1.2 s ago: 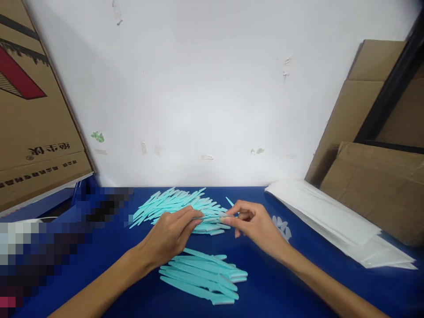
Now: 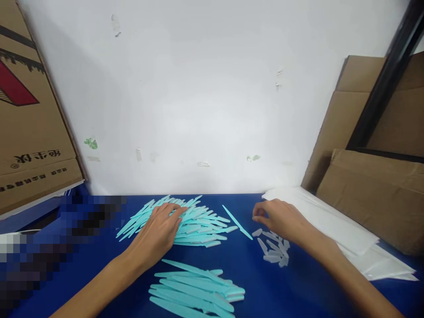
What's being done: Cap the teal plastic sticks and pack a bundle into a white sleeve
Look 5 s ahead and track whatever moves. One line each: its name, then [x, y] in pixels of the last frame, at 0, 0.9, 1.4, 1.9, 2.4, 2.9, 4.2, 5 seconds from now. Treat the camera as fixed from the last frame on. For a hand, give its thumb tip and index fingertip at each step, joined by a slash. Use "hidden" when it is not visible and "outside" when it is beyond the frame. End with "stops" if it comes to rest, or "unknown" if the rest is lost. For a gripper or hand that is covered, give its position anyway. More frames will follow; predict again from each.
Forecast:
teal plastic stick: [192, 268] [197, 273] [201, 236] [200, 231] [203, 240] [184, 213] hidden hidden
teal plastic stick: [237, 222] [237, 222] [237, 222] [237, 222] [237, 222] [237, 222] [207, 230] [198, 227]
clear plastic cap: [257, 232] [254, 227] [227, 228] [225, 228] [216, 238] hidden hidden hidden
left hand: [181, 219]/[190, 212] [194, 272]/[195, 272] [197, 236]/[199, 237] [195, 231]/[198, 232] [201, 239]/[204, 241] [183, 223]/[187, 210] [191, 235]/[205, 228] [184, 232]/[197, 229]
right hand: [256, 217]/[256, 219] [257, 225]/[257, 228] [230, 227]/[227, 231] [228, 228]/[224, 231] [219, 240]/[213, 242] [245, 225]/[252, 224] [228, 226]/[225, 230] [252, 230]/[251, 235]

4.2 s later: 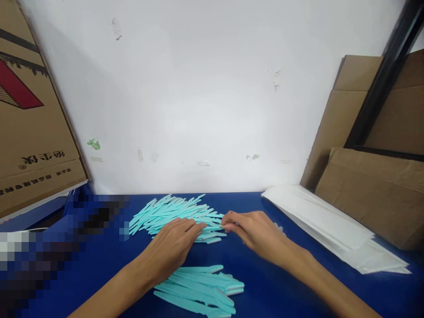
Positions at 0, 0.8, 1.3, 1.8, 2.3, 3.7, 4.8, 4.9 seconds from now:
teal plastic stick: [208, 226] [199, 224] [200, 222] [198, 219] [198, 218] [201, 214] hidden hidden
clear plastic cap: hidden [252, 232] [226, 212] [226, 210] [227, 211] [221, 215] hidden hidden
left hand: [193, 232]/[206, 225] [186, 229]/[199, 226] [188, 228]/[199, 226] [189, 224]/[196, 222] [190, 224]/[197, 222] [185, 221]/[199, 214] [201, 270]/[201, 266] [200, 269]/[200, 266]
right hand: [227, 222]/[226, 227] [251, 226]/[251, 231] [229, 211]/[229, 209] [231, 211]/[234, 213] [232, 212]/[234, 213] [228, 215]/[225, 217] [269, 224]/[269, 229] [269, 226]/[270, 232]

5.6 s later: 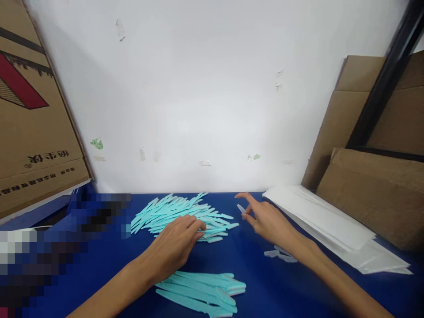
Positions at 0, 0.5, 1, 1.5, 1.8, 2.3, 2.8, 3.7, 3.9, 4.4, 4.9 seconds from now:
teal plastic stick: [202, 232] [203, 220] [206, 221] [209, 232] [189, 206] [186, 210] hidden hidden hidden hidden hidden
clear plastic cap: [241, 209] [228, 218] [225, 221] [221, 232] hidden hidden hidden hidden hidden hidden hidden
left hand: [200, 232]/[204, 235] [195, 225]/[205, 219] [196, 226]/[207, 221] [195, 235]/[215, 230] [175, 216]/[193, 205] [184, 217]/[189, 209] [186, 213]/[190, 210] unknown
right hand: [246, 214]/[238, 200] [233, 217]/[231, 218] [228, 224]/[225, 222] [219, 236]/[215, 235] [244, 212]/[244, 212] [250, 218]/[250, 220] [261, 227]/[260, 225] [253, 219]/[253, 220] [253, 219]/[253, 220] [274, 233]/[271, 230] [269, 235]/[265, 238]

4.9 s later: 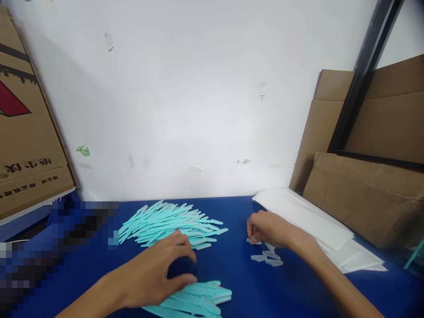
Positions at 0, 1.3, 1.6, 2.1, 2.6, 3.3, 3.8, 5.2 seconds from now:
teal plastic stick: [190, 284] [185, 233] [184, 232] [186, 232] [186, 235] [171, 215] hidden hidden
clear plastic cap: [252, 241] [209, 221] [213, 222] [214, 220] [206, 230] hidden hidden hidden
clear plastic cap: hidden hidden hidden hidden hidden [257, 257] [257, 256] [211, 236]
left hand: [194, 276]/[197, 265] [189, 233]/[187, 241] [188, 232]/[187, 237] [189, 233]/[189, 237] [188, 235]/[190, 234] [169, 217]/[173, 215] [184, 236]/[194, 227] [188, 242]/[196, 235]
right hand: [256, 239]/[253, 242] [218, 227]/[211, 227] [216, 224]/[210, 222] [215, 220]/[212, 219] [206, 237]/[205, 235] [257, 258]/[250, 246] [250, 259]/[245, 247] [213, 235]/[207, 237]

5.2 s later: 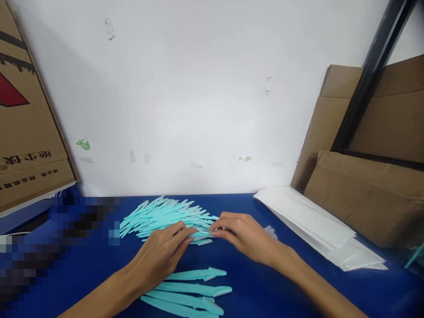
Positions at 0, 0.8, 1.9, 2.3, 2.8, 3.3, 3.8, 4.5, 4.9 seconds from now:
teal plastic stick: [194, 235] [195, 231] [176, 206] [178, 212] hidden hidden hidden hidden hidden
teal plastic stick: [193, 276] [193, 276] [193, 276] [193, 276] [193, 276] [192, 234] [192, 234] [180, 211] hidden
clear plastic cap: hidden hidden [259, 233] [259, 235] [231, 225] [222, 222] [213, 231] hidden hidden
left hand: [190, 238]/[198, 231] [189, 236]/[199, 226] [167, 213]/[180, 205] [174, 219]/[181, 213] [195, 276]/[195, 268] [188, 237]/[188, 240] [187, 236]/[188, 239] [177, 222]/[185, 214] [195, 275]/[194, 270]
right hand: [216, 231]/[210, 233] [217, 228]/[211, 231] [250, 217]/[248, 216] [262, 237]/[259, 234] [236, 225]/[236, 227] [222, 226]/[219, 223] [213, 232]/[212, 231] [263, 228]/[260, 220] [271, 230]/[268, 231]

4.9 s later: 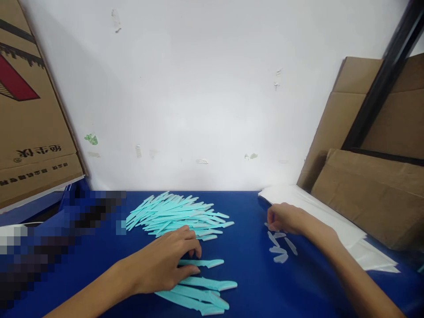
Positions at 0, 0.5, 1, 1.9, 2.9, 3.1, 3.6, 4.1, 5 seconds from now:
teal plastic stick: [194, 263] [198, 234] [199, 232] [203, 225] [184, 203] [185, 205] hidden hidden hidden
teal plastic stick: hidden hidden hidden hidden [196, 282] [196, 282] [203, 282] [202, 265] [201, 225]
clear plastic cap: [268, 226] [230, 223] [223, 230] [226, 220] hidden hidden hidden hidden hidden
clear plastic cap: hidden hidden hidden hidden [274, 239] [272, 238] [252, 218] [238, 217] [226, 221]
left hand: [200, 269]/[200, 264] [196, 239]/[197, 244] [197, 232]/[200, 235] [200, 235]/[202, 230] [171, 212]/[187, 202] [177, 216]/[190, 208] [205, 290]/[207, 275] [207, 270]/[207, 268] [195, 231]/[202, 228]
right hand: [276, 228]/[273, 228] [235, 223]/[234, 225] [223, 233]/[227, 232] [224, 226]/[225, 223] [270, 223]/[273, 222] [275, 236]/[274, 234] [251, 219]/[252, 219] [238, 218]/[237, 215] [228, 223]/[225, 221]

